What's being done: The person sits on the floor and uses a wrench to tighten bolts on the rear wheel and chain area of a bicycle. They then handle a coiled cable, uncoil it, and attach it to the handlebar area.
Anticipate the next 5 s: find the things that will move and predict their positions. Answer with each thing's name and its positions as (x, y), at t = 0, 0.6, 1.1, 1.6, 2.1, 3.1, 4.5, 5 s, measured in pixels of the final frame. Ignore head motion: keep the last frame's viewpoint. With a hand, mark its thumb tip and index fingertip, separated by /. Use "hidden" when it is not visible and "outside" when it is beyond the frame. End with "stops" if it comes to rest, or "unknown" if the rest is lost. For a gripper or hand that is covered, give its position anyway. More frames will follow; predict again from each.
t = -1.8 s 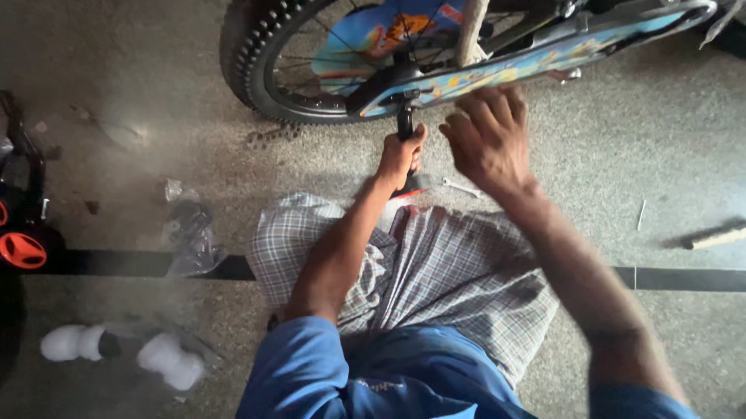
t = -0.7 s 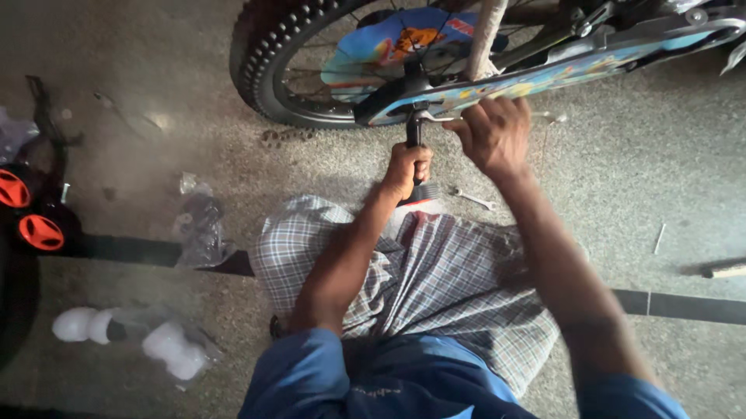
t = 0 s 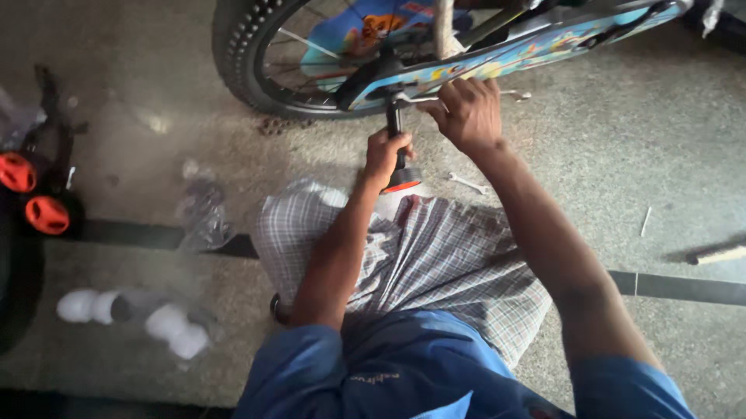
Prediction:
long silver wrench: (464, 98) (449, 100) (457, 100) (458, 105) (437, 117) (410, 98) (409, 103) (397, 103)
child's bicycle with blue chain guard: (501, 56) (479, 48) (512, 53) (519, 66) (522, 79) (497, 53) stops
orange training wheel on black bracket: (401, 180) (384, 177) (384, 177) (384, 177) (384, 177) (370, 168) (360, 172) (361, 158)
left hand: (408, 134)/(408, 138) (208, 80)/(204, 59) (227, 23)/(206, 6) (397, 99)/(377, 34) (391, 108)/(363, 43) (370, 113)/(369, 117) (374, 123)/(370, 131) (371, 121)/(370, 126)
right hand: (422, 102)/(440, 94) (405, 102)/(424, 98) (415, 94)/(433, 97) (436, 107)/(446, 100) (429, 117)/(444, 115) (410, 109)/(420, 101) (411, 114)/(406, 99) (393, 107)/(390, 96)

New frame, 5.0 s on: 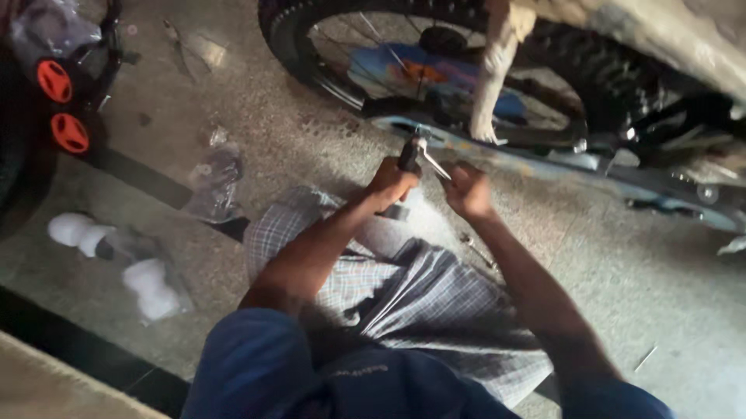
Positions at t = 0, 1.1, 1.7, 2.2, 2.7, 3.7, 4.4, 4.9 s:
long silver wrench: (445, 175) (457, 182) (449, 235) (439, 278) stops
small open-ended wrench: (479, 253) (479, 253) (479, 253) hidden hidden (568, 188) (595, 174) (620, 173)
orange training wheel on black bracket: (394, 211) (394, 217) (405, 204) (387, 241) stops
left hand: (415, 181)/(413, 185) (422, 183)/(416, 189) (419, 177)/(409, 162) (559, 177)/(548, 143) (580, 161)/(557, 156) (582, 122)/(569, 140) (583, 114)/(579, 133) (581, 114)/(554, 145)
right hand: (440, 176)/(441, 166) (462, 190)/(476, 203) (444, 239)/(450, 246) (465, 279)/(471, 270) (469, 279)/(470, 264) (560, 181)/(543, 172) (585, 168)/(577, 174) (639, 172)/(641, 165)

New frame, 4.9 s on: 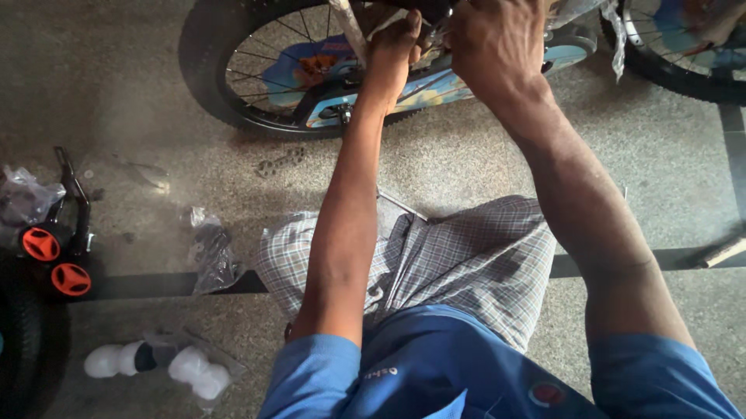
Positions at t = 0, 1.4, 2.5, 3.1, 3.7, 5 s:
small open-ended wrench: (450, 30) (467, 22) (436, 51) (446, 51) (440, 75) (463, 21)
right hand: (469, 25)/(467, 20) (446, 80)/(436, 96) (441, 59)/(431, 71) (453, 46)/(448, 56) (440, 100)/(433, 99) (456, 34)/(463, 29)

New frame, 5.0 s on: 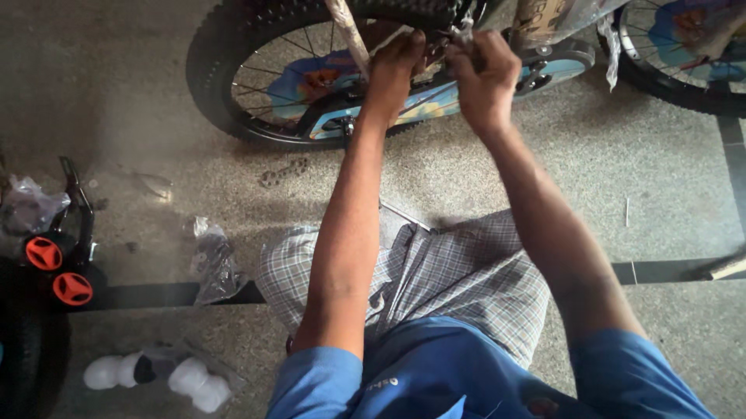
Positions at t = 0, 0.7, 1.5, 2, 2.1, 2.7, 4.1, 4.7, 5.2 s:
small open-ended wrench: (465, 40) (445, 55) (468, 73) (459, 33) (458, 32) (431, 71) (416, 214) (415, 222) (413, 225)
left hand: (418, 34)/(424, 57) (416, 30)/(421, 56) (422, 34)/(420, 65) (422, 35)/(421, 64) (422, 34)/(422, 63) (420, 32)/(421, 60) (431, 57)/(417, 63) (437, 53)/(427, 52) (437, 53)/(427, 57)
right hand: (458, 52)/(465, 48) (441, 58)/(449, 45) (472, 73)/(473, 77) (479, 40)/(470, 48) (477, 37)/(468, 45) (433, 79)/(419, 87) (419, 212)/(416, 216) (416, 224)/(417, 234) (415, 227)/(414, 233)

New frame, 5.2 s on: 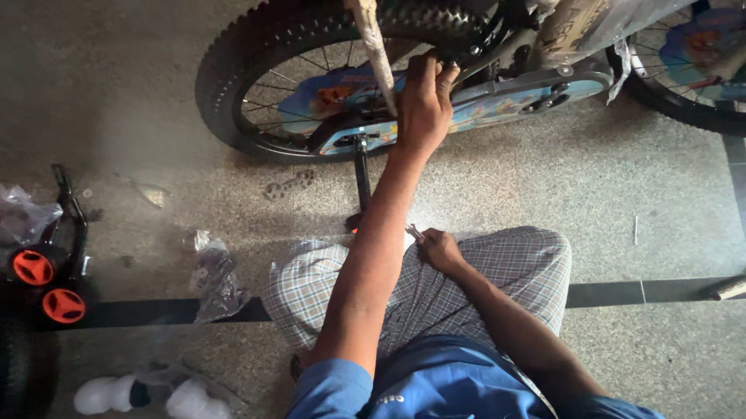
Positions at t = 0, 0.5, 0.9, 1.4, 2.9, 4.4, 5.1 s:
small open-ended wrench: (418, 236) (423, 229) (470, 115) (477, 74) (471, 78) (463, 70) (461, 75)
left hand: (453, 68)/(442, 71) (457, 70)/(450, 70) (443, 46)/(444, 73) (438, 46)/(448, 69) (441, 52)/(446, 66) (452, 71)/(451, 71) (445, 69)/(444, 69)
right hand: (421, 238)/(420, 244) (425, 228)/(423, 233) (477, 127)/(472, 128) (490, 72)/(490, 67) (485, 72)/(490, 80) (465, 87)/(474, 84) (466, 92)/(466, 99)

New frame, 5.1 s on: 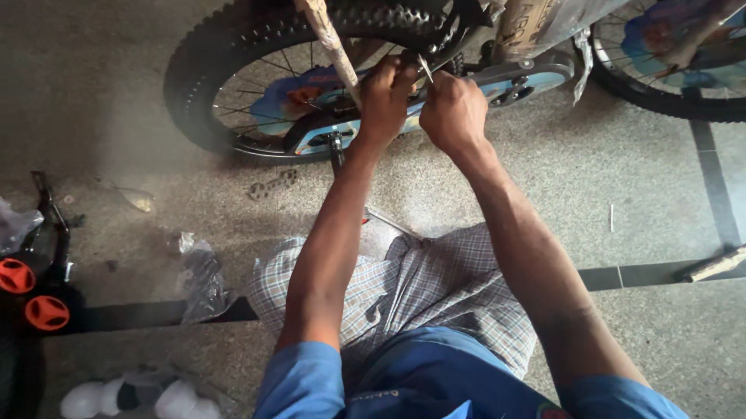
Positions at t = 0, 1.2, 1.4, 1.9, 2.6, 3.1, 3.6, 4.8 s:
small open-ended wrench: (428, 72) (418, 138) (414, 141) (419, 120) (428, 81) (429, 96) (426, 103) hidden
left hand: (411, 67)/(411, 67) (404, 78)/(387, 83) (409, 81)/(395, 87) (397, 124)/(399, 117) (408, 93)/(411, 96) (409, 97)/(407, 89) (399, 120)/(397, 85) (402, 141)/(398, 129)
right hand: (433, 89)/(433, 96) (410, 145)/(427, 157) (410, 148)/(423, 154) (412, 154)/(414, 155) (433, 88)/(437, 100) (424, 111)/(431, 96) (427, 108)/(431, 103) (418, 201)/(421, 199)

